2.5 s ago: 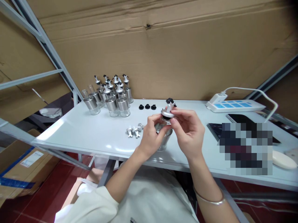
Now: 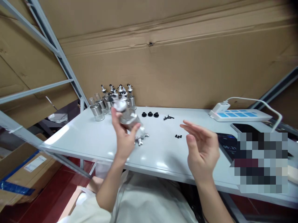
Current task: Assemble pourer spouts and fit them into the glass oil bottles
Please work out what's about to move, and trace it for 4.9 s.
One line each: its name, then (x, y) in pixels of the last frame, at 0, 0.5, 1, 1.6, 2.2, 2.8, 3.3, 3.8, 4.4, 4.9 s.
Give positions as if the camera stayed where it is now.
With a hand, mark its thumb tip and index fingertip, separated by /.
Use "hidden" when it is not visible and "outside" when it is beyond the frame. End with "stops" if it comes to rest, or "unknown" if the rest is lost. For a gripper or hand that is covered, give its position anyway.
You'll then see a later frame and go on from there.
glass oil bottle with steel sleeve: (130, 120) (106, 114) (107, 114) stops
assembled silver and black pourer: (120, 103) (100, 99) (102, 98) (105, 97) stops
silver pourer spout body: (143, 134) (143, 134) (143, 134) (143, 134) (143, 135) (158, 147) (161, 146) (164, 149) stops
left hand: (139, 124)/(114, 107) (110, 114)/(98, 98) unknown
right hand: (185, 135)/(190, 127) (172, 144)/(173, 138) (170, 144)/(171, 138) (162, 147)/(159, 142) (161, 148)/(158, 144) (163, 150)/(161, 146) (166, 150)/(162, 147) (170, 149)/(166, 148) (170, 149)/(167, 146) (181, 142)/(180, 135)

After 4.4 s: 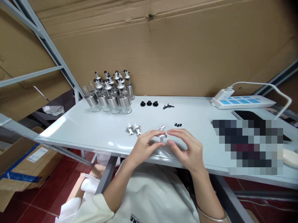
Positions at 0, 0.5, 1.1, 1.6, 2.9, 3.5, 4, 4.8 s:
silver pourer spout body: (162, 136) (163, 137) (163, 138) (161, 136) (165, 138) (164, 137) (166, 138) (169, 135)
small black spout cap: (181, 125) (180, 125) (176, 127) (172, 130) (171, 132) (168, 129) (169, 132) (172, 128)
left hand: (164, 143)/(167, 134) (165, 144)/(168, 134) (166, 146)/(168, 139) (163, 143)/(162, 134) (164, 146)/(167, 131) (165, 147)/(165, 128) (167, 149)/(167, 129) (156, 137)/(166, 122)
right hand: (169, 137)/(166, 134) (180, 130)/(179, 123) (168, 135)/(166, 136) (173, 132)/(169, 129) (173, 135)/(169, 132) (163, 143)/(167, 131) (165, 142)/(168, 135) (167, 141)/(172, 125)

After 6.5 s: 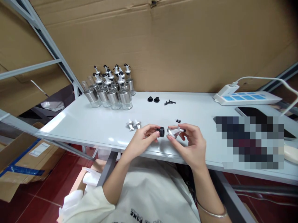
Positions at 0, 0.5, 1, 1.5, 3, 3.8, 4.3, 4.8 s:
silver pourer spout body: (174, 132) (176, 133) (171, 136) (175, 135) (172, 139) (161, 132) (164, 132) (163, 130)
black ribbed rubber stopper: (161, 132) (163, 133) (165, 135) (167, 133) (165, 139) (159, 134) (166, 136) (164, 134)
left hand: (160, 133)/(162, 130) (165, 135)/(163, 132) (163, 132)/(162, 138) (166, 138)/(162, 128) (166, 143)/(164, 139) (165, 139)/(163, 131) (164, 136)/(165, 131) (163, 136)/(164, 128)
right hand: (169, 136)/(177, 128) (169, 138)/(181, 126) (164, 141)/(171, 136) (167, 139)/(176, 135) (165, 145)/(173, 140) (164, 134)/(161, 130) (169, 133)/(164, 129) (165, 137)/(163, 129)

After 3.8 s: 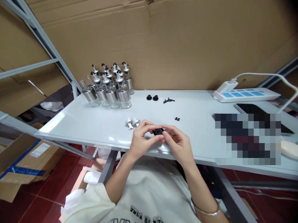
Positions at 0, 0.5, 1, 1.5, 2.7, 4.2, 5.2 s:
black ribbed rubber stopper: (158, 132) (165, 133) (163, 132) (162, 133) (162, 134) (162, 132) (165, 135)
left hand: (165, 137)/(163, 129) (163, 134)/(164, 128) (163, 134)/(163, 126) (162, 138)/(163, 130) (162, 135)/(162, 131) (162, 137)/(167, 125) (165, 138)/(168, 129)
right hand: (163, 132)/(160, 128) (168, 131)/(163, 127) (164, 134)/(162, 127) (164, 137)/(161, 129) (164, 137)/(162, 130) (164, 136)/(166, 129) (172, 105)/(167, 105)

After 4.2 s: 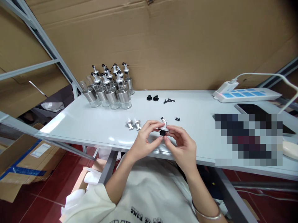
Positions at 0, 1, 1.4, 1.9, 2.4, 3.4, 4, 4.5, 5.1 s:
silver pourer spout body: (164, 126) (165, 128) (166, 129) (164, 129) (164, 131) (168, 135) (167, 136) (168, 138) (167, 135)
small black spout cap: (162, 118) (161, 121) (162, 122) (161, 122) (162, 122) (169, 127) (170, 129) (170, 130) (167, 126)
black ribbed rubber stopper: (162, 133) (165, 136) (166, 137) (164, 136) (163, 136) (164, 140) (164, 141) (164, 142) (164, 140)
thin black pourer lever: (166, 102) (166, 102) (165, 102) (166, 110) (169, 126) (176, 130) (174, 131) (172, 128) (170, 127)
left hand: (162, 137)/(167, 125) (165, 139)/(168, 129) (166, 140)/(172, 131) (167, 140)/(169, 130) (167, 140)/(167, 131) (168, 145)/(170, 127) (169, 147)/(170, 126) (170, 149)/(171, 125) (169, 145)/(168, 123)
right hand: (164, 137)/(166, 129) (172, 105)/(167, 105) (168, 103)/(163, 105) (167, 112)/(162, 113) (174, 128)/(174, 124) (179, 127)/(178, 125) (174, 129)/(174, 125) (172, 130)/(171, 128) (170, 131)/(170, 125)

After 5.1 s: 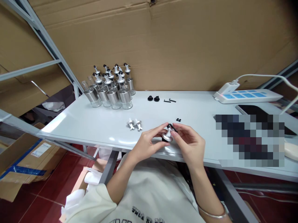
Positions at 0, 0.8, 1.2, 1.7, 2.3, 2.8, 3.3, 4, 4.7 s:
silver pourer spout body: (168, 135) (169, 134) (169, 136) (169, 134) (165, 130) (167, 132) (167, 132) (164, 129) (165, 130)
small black spout cap: (168, 126) (168, 126) (169, 129) (168, 126) (163, 122) (164, 124) (164, 124) (161, 121) (160, 123)
thin black pourer lever: (172, 127) (172, 126) (173, 126) (171, 126) (166, 122) (168, 124) (168, 124) (165, 122) (164, 121)
left hand: (170, 145)/(169, 123) (171, 145)/(168, 122) (170, 148)/(168, 121) (171, 146)/(169, 122) (166, 140)/(163, 120) (168, 145)/(166, 122) (169, 145)/(166, 122) (169, 144)/(161, 118) (170, 144)/(166, 132)
right hand: (171, 131)/(172, 126) (175, 130)/(174, 126) (176, 130)/(175, 126) (175, 130)/(172, 126) (164, 139)/(168, 122) (167, 138)/(170, 126) (168, 137)/(169, 128) (167, 136)/(169, 127) (169, 135)/(167, 134)

